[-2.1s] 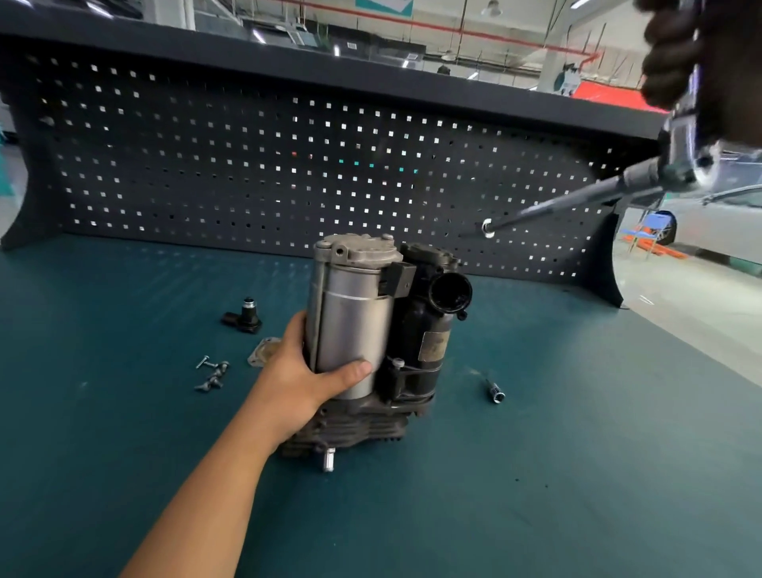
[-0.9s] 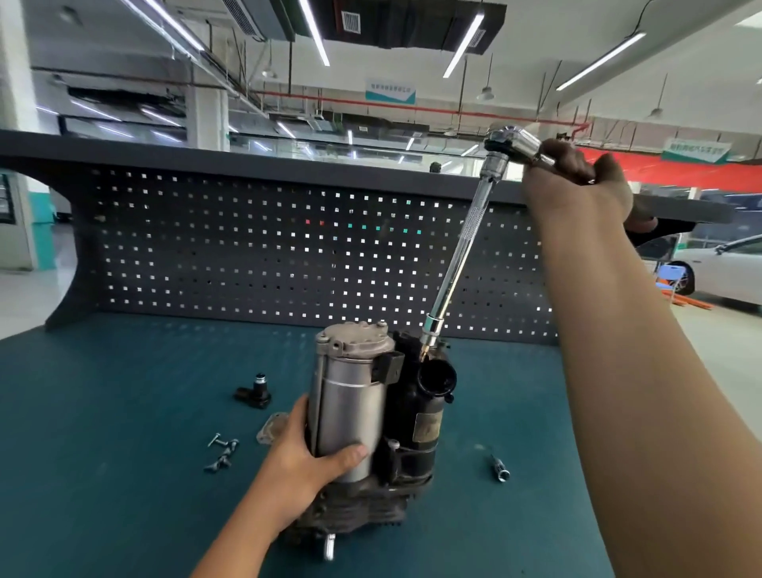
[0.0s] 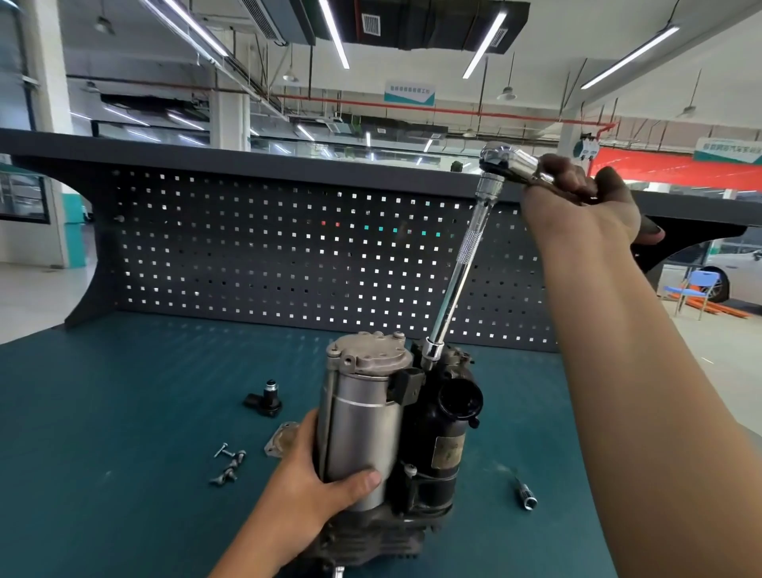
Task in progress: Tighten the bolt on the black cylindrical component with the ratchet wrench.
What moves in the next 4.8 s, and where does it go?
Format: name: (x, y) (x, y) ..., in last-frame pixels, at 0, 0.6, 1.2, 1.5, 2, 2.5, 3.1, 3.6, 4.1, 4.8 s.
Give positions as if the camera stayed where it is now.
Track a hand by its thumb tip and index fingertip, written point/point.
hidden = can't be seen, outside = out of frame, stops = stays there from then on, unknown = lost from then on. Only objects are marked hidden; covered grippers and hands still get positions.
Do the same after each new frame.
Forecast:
ratchet wrench with red handle and extension bar: (512, 164) (488, 221) (474, 251) (473, 253) (466, 250) (467, 250) (471, 254) (484, 261) (492, 265) (473, 257)
left hand: (379, 482)/(344, 402) (378, 482)/(343, 404) (380, 486)/(344, 401) (381, 483)/(343, 400) (379, 484)/(345, 399) (381, 485)/(345, 399) (380, 483)/(345, 401) (378, 482)/(346, 405) (382, 483)/(332, 372) (378, 474)/(336, 382)
right hand: (592, 160)/(607, 189) (561, 210)/(585, 241) (542, 236)/(559, 267) (541, 235)/(560, 264) (532, 225)/(548, 253) (543, 230)/(555, 260) (564, 233)/(576, 271) (584, 234)/(595, 273) (580, 240)/(593, 295) (511, 197)/(484, 284)

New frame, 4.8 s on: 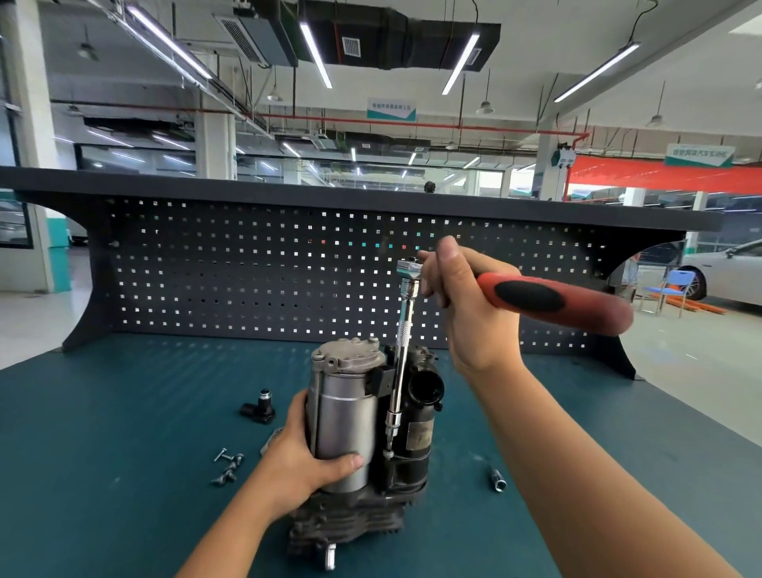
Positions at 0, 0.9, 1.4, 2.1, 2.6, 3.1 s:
ratchet wrench with red handle and extension bar: (419, 273) (434, 276) (438, 277) (444, 276) (438, 277) (431, 279)
left hand: (362, 461)/(323, 384) (366, 422)/(331, 360) (379, 353)/(348, 359) (396, 288)/(379, 325) (399, 263)/(441, 310) (420, 322)/(428, 330)
right hand: (440, 229)/(432, 294) (490, 235)/(450, 298) (491, 238)/(455, 299) (499, 237)/(471, 299) (490, 237)/(470, 297) (473, 240)/(447, 299)

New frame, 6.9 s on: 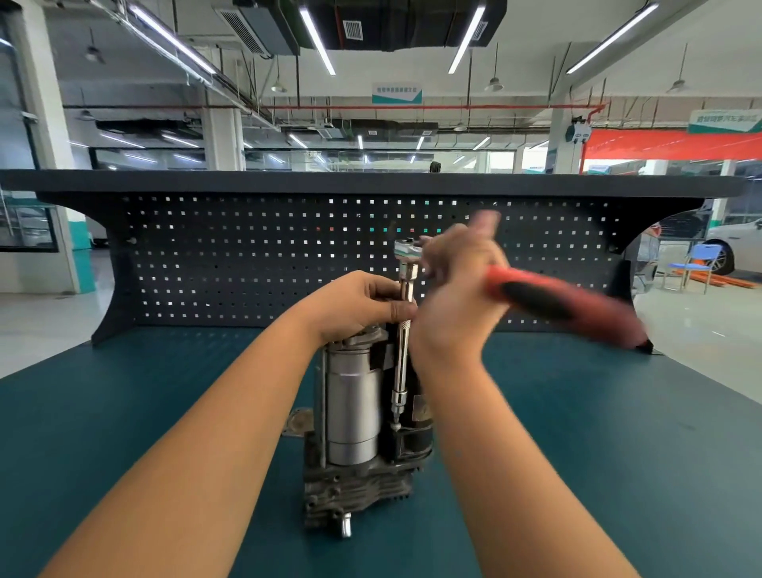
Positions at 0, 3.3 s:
ratchet wrench with red handle and extension bar: (417, 253) (434, 254)
right hand: (485, 213)/(452, 270) (516, 233)/(490, 268)

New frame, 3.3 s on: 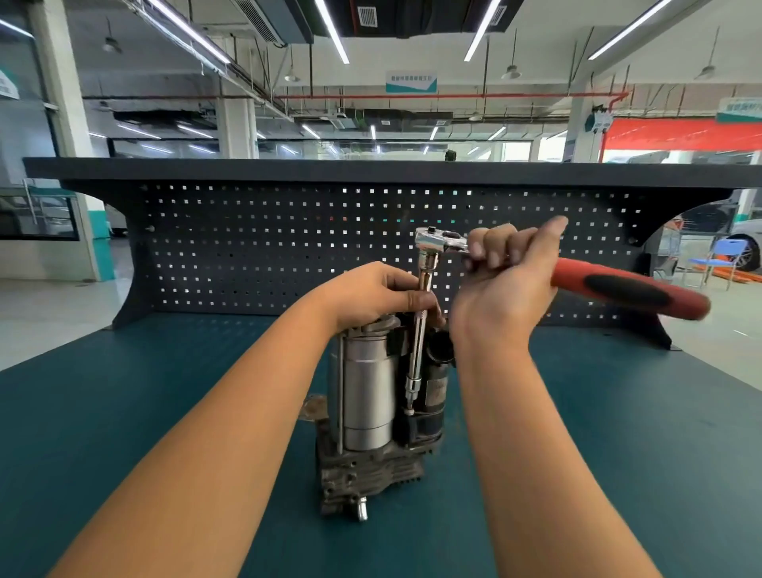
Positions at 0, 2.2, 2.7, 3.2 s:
ratchet wrench with red handle and extension bar: (450, 242) (448, 243) (432, 240) (444, 243)
right hand: (534, 221)/(507, 256) (528, 221)/(516, 242) (343, 249)/(349, 275) (505, 222)/(501, 237)

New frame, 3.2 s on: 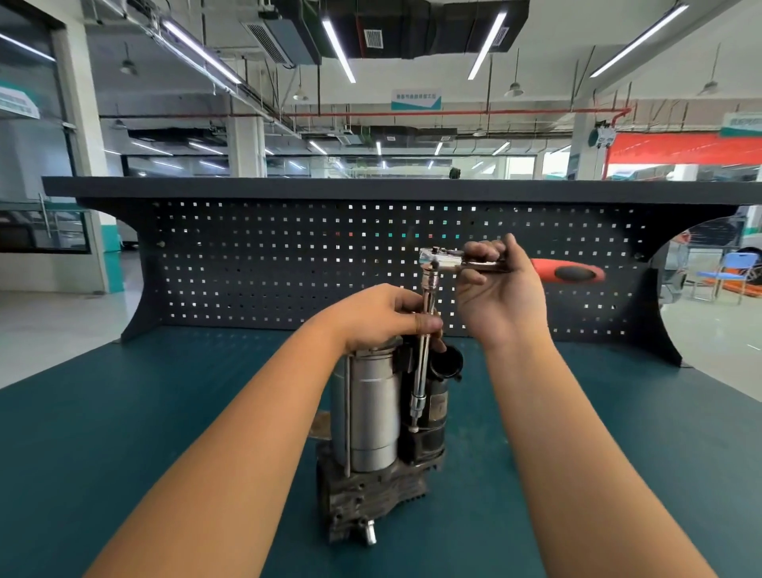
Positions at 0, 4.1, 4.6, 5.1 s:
right hand: (508, 240)/(504, 255) (636, 263)/(607, 254) (489, 349)/(491, 285) (661, 309)/(660, 265)

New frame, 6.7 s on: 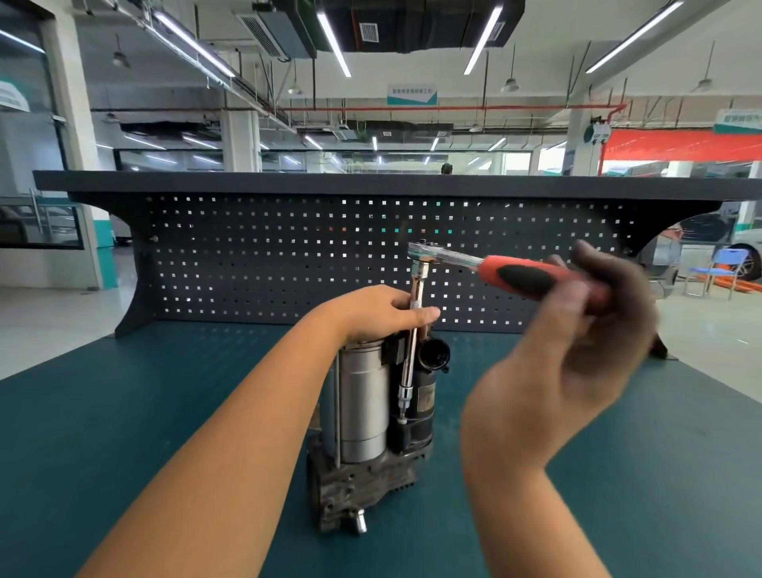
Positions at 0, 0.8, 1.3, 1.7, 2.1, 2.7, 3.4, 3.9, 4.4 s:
left hand: (441, 296)/(436, 313) (438, 314)/(428, 340) (418, 317)/(410, 337) (433, 311)/(424, 344) (433, 325)/(422, 335) (431, 320)/(423, 344) (412, 325)/(413, 327) (436, 319)/(423, 339) (416, 319)/(418, 332)
right hand: (568, 282)/(576, 256) (613, 271)/(608, 252) (466, 307)/(470, 260) (623, 258)/(613, 253) (436, 303)/(424, 283) (639, 276)/(627, 252) (472, 287)/(448, 268) (647, 278)/(638, 253) (490, 286)/(486, 251)

